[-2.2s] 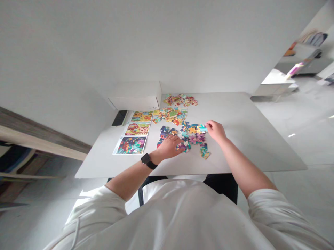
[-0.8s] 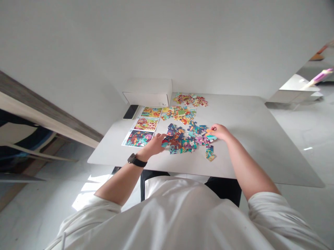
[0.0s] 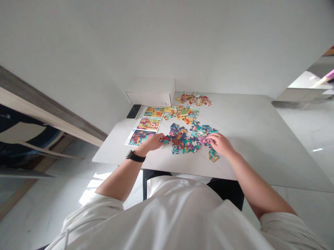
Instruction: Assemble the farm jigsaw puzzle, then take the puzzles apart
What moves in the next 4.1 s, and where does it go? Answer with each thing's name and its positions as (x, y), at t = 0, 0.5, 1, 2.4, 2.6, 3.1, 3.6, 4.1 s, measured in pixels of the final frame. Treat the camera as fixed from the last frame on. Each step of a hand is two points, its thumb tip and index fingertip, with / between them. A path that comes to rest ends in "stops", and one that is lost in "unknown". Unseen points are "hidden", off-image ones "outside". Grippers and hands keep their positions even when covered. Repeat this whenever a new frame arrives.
pile of dark blue and teal puzzle pieces: (190, 140) (194, 139) (190, 138) (190, 135) (190, 136) (193, 133) (196, 139) (196, 141)
left hand: (162, 142)/(164, 140) (174, 131)/(174, 131) (178, 150)/(177, 143) (181, 158)/(186, 158) (173, 156)/(181, 157) (183, 152)/(189, 144) (183, 137)/(183, 129) (180, 138)/(178, 128)
right hand: (211, 141)/(205, 140) (213, 158)/(211, 152) (210, 154)/(207, 149) (197, 150)/(195, 145) (189, 153)/(186, 147) (197, 148)/(194, 143) (205, 131)/(208, 128) (194, 128)/(197, 123)

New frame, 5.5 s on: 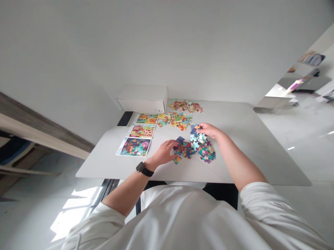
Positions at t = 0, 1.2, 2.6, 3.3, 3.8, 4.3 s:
left hand: (178, 155)/(180, 145) (188, 156)/(189, 144) (191, 153)/(189, 142) (189, 152)/(189, 142) (186, 142)/(183, 134) (189, 150)/(191, 143)
right hand: (194, 133)/(196, 130) (199, 145)/(201, 137) (198, 131)/(200, 128) (193, 137)/(192, 135) (211, 159)/(210, 150) (205, 153)/(203, 147)

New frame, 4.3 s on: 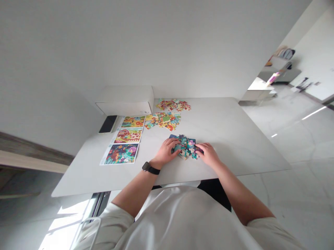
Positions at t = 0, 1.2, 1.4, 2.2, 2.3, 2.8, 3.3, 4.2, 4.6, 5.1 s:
left hand: (180, 150)/(181, 143) (171, 144)/(172, 138) (173, 145)/(172, 137) (170, 136)/(174, 135) (170, 137)/(173, 137) (175, 140)/(174, 138) (179, 151)/(182, 142) (181, 149)/(184, 140) (184, 139)/(184, 132) (181, 133)/(182, 128)
right hand: (196, 151)/(193, 146) (195, 135)/(193, 134) (196, 136)/(194, 135) (187, 140)/(185, 140) (188, 139)/(186, 140) (193, 135)/(191, 137) (184, 145)/(181, 140) (196, 150)/(193, 144) (192, 154)/(190, 144) (193, 154)/(191, 145)

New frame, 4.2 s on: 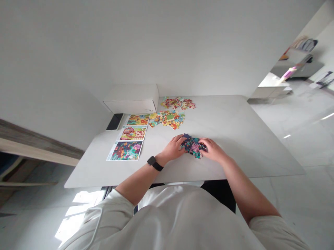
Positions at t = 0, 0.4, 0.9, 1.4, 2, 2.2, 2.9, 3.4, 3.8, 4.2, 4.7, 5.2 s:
pile of dark blue and teal puzzle pieces: (193, 146) (190, 147) (187, 146) (190, 146) (193, 143) (201, 135) (203, 118) (204, 118) (207, 117) (204, 118) stops
left hand: (184, 148)/(187, 139) (187, 137)/(188, 130) (185, 131)/(186, 127) (185, 152)/(183, 138) (190, 152)/(191, 137) (199, 142)/(200, 129) (202, 124)/(201, 113) (200, 118)/(199, 110) (201, 120)/(201, 115) (187, 125)/(185, 130) (175, 132)/(173, 138) (176, 133)/(175, 139)
right hand: (200, 150)/(197, 143) (195, 153)/(194, 143) (196, 153)/(194, 144) (196, 155)/(197, 139) (193, 151)/(192, 138) (201, 142)/(201, 130) (203, 124)/(203, 114) (207, 118)/(209, 109) (219, 123)/(219, 118) (199, 124)/(197, 123) (180, 135)/(182, 139) (180, 135)/(181, 139)

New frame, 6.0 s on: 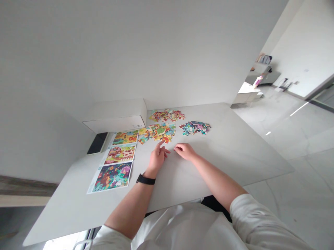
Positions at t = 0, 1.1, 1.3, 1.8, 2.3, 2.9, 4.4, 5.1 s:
left hand: (165, 147)/(164, 141) (169, 149)/(168, 143) (170, 147)/(169, 142) (171, 149)/(171, 144) (170, 151)/(172, 150) (169, 151)/(171, 148) (176, 152)/(172, 152) (173, 153)/(170, 155)
right hand: (174, 149)/(175, 152) (181, 142)/(180, 145) (181, 143)/(180, 145) (179, 144)/(179, 147) (177, 148)/(177, 150) (180, 142)/(178, 144) (180, 145)/(182, 143) (181, 145)/(180, 145)

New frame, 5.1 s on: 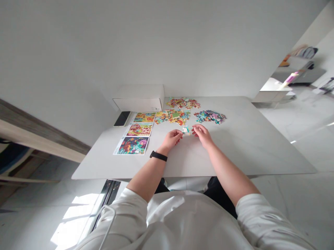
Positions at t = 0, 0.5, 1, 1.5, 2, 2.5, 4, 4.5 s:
small teal and orange puzzle piece: (186, 131) (188, 131) (189, 132) (192, 140) stops
left hand: (185, 133)/(181, 136) (186, 134)/(183, 137) (187, 135)/(184, 138) (183, 134)/(182, 129) (189, 142)/(188, 139) (189, 146)/(190, 143) (183, 133)/(183, 132) (184, 134)/(184, 133)
right hand: (193, 127)/(192, 128) (191, 129)/(192, 133) (190, 131)/(191, 130) (192, 139)/(193, 137) (193, 143)/(193, 140) (192, 144)/(192, 141) (196, 133)/(196, 133) (218, 126)/(218, 124)

